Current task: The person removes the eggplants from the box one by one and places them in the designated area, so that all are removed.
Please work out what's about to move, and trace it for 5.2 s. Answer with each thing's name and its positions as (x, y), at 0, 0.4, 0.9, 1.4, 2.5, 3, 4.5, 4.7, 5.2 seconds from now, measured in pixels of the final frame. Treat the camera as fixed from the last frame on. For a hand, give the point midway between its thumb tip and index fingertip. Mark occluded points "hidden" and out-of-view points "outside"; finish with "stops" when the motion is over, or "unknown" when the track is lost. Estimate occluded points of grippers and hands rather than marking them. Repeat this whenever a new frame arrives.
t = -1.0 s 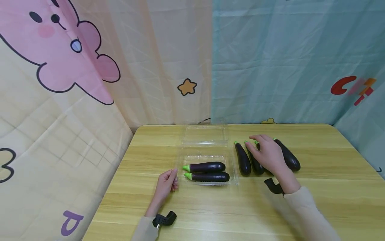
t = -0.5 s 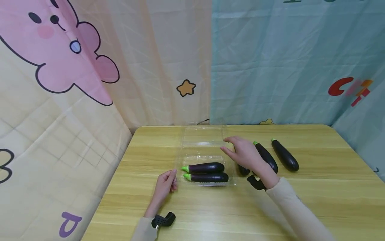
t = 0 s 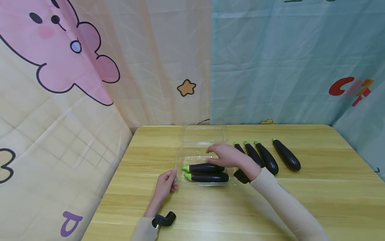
dark purple eggplant with green stem: (205, 168) (205, 168) (204, 168) (206, 166) (204, 155) (205, 150) (255, 131) (265, 130) (286, 136)
right hand: (205, 158) (201, 165) (202, 169) (203, 169) (201, 157) (202, 153) (252, 129) (262, 128) (284, 134)

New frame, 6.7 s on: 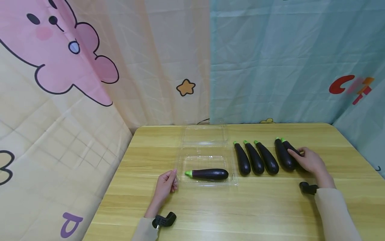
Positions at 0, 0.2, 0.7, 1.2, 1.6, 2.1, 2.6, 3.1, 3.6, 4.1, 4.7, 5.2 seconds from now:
right hand: (295, 152) (295, 152) (297, 152) (295, 147) (287, 142) (265, 140) (239, 145) (219, 153) (210, 166) (210, 172) stops

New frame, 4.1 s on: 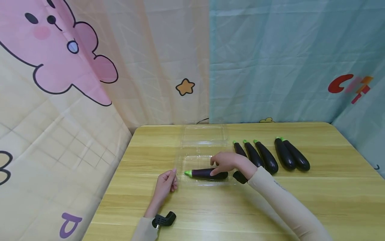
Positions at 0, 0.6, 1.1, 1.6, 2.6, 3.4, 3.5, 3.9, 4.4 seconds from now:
dark purple eggplant with green stem: (208, 174) (207, 173) (207, 171) (207, 163) (212, 151) (223, 141) (224, 139) (240, 135) (264, 133)
right hand: (210, 171) (210, 174) (210, 173) (208, 165) (212, 154) (222, 145) (224, 143) (240, 136) (264, 133)

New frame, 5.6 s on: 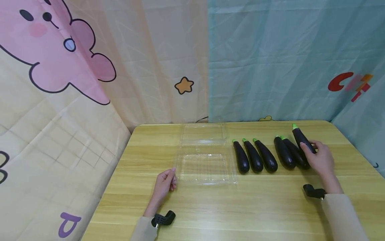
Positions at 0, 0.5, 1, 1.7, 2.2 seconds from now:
dark purple eggplant with green stem: (304, 143) (309, 147) (307, 149) (303, 152) hidden
right hand: (307, 143) (313, 146) (311, 150) (307, 152) unknown

